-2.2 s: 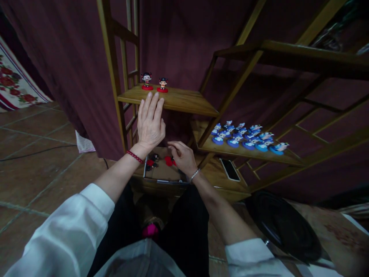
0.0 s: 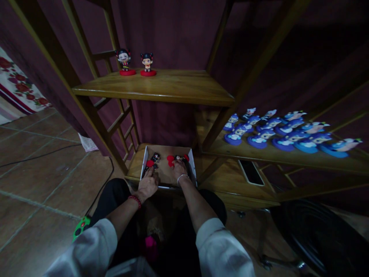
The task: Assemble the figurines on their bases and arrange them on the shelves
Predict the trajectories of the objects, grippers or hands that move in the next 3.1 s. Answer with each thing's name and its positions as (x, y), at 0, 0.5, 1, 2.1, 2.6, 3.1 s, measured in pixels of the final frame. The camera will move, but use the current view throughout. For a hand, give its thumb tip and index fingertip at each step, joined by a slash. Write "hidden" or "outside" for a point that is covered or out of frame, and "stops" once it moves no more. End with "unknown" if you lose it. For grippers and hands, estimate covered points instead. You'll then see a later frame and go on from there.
round red base: (171, 163) (169, 165) (169, 165) (167, 173) stops
left hand: (156, 179)/(158, 177) (156, 179)/(158, 178) (156, 179)/(158, 177) (164, 175)/(167, 173) stops
right hand: (173, 167)/(172, 164) (170, 168)/(171, 165) (171, 169)/(170, 164) (171, 168)/(168, 168) (178, 165)/(180, 159) (177, 164)/(176, 164)

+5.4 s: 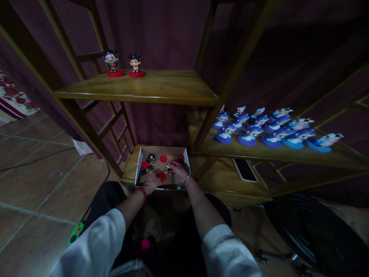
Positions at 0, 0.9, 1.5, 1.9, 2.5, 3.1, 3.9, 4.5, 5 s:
white-faced figurine with black hair buns: (168, 167) (170, 178) (155, 176) (150, 174) (141, 170) (138, 175) (135, 176) stops
round red base: (161, 177) (162, 181) (143, 173) (131, 176) (124, 182) (122, 185) (125, 186) (124, 186) (123, 189)
left hand: (161, 177)/(163, 176) (161, 180)/(162, 175) (144, 181)/(147, 173) (124, 179)/(135, 169) (111, 184)/(131, 172) (109, 188)/(129, 178) (113, 186)/(132, 179) (114, 185)/(130, 181) (113, 190)/(131, 182)
right hand: (166, 164)/(166, 165) (167, 178)/(170, 172) (151, 176)/(154, 169) unknown

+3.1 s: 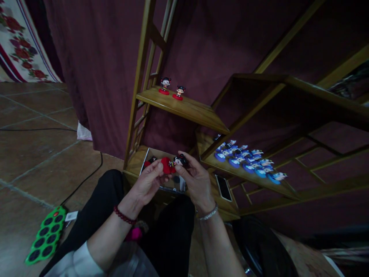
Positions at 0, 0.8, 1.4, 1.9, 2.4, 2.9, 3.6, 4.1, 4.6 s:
left hand: (163, 164)/(168, 163) (164, 164)/(169, 165) (165, 163)/(168, 165) (165, 165)/(169, 166) (163, 166)/(169, 167) (165, 169)/(169, 168) (167, 172)/(167, 167) stops
right hand: (176, 166)/(179, 152) (177, 166)/(176, 151) (174, 166)/(174, 152) (173, 167)/(174, 155) (173, 169)/(169, 158) (173, 171)/(172, 158) (172, 170)/(172, 157) (174, 169)/(174, 151) (175, 169)/(175, 152)

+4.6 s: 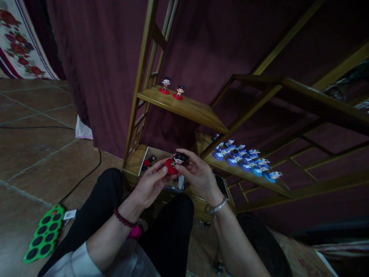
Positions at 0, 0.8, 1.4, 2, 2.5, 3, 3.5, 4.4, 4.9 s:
white-faced figurine with black hair buns: (178, 160) (177, 163) (177, 160) (180, 155) (186, 145) (197, 133) (203, 123) (209, 104) (205, 102)
round red base: (172, 167) (171, 169) (171, 168) (176, 164) (183, 153) (193, 141) (199, 131) (206, 115) (203, 111)
left hand: (169, 167)/(172, 160) (171, 172)/(170, 161) (169, 170)/(171, 161) (174, 164)/(178, 156) (182, 154)/(183, 144) (193, 143)/(192, 135) (200, 133)/(196, 125) (201, 117)/(202, 112) (200, 112)/(199, 109)
right hand: (176, 167)/(176, 150) (174, 168)/(174, 155) (175, 167)/(175, 149) (181, 162)/(182, 141) (182, 160)/(184, 140) (190, 147)/(192, 132) (197, 137)/(201, 122) (202, 120)/(208, 109) (199, 117)/(204, 103)

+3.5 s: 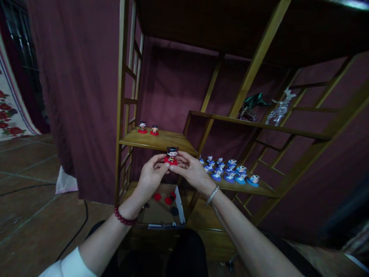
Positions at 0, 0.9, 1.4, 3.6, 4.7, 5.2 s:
white-faced figurine with black hair buns: (172, 155) (173, 139) (172, 137) (169, 131) hidden (170, 131)
round red base: (171, 162) (174, 147) (172, 144) (169, 136) hidden (169, 136)
left hand: (171, 164)/(169, 157) (170, 150)/(170, 145) (170, 145)/(169, 143) (181, 145)/(168, 137) stops
right hand: (170, 168)/(171, 154) (172, 152)/(174, 142) (171, 149)/(171, 138) (166, 139)/(168, 132) unknown

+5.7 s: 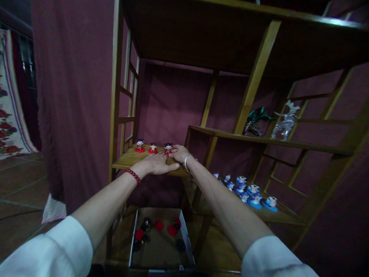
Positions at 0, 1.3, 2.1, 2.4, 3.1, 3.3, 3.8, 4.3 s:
left hand: (181, 166)/(169, 156) (180, 164)/(169, 157) (180, 165)/(169, 159) (180, 164)/(169, 160) (178, 163)/(168, 162) (178, 163)/(168, 161) (173, 161)/(165, 160) (172, 168)/(169, 166)

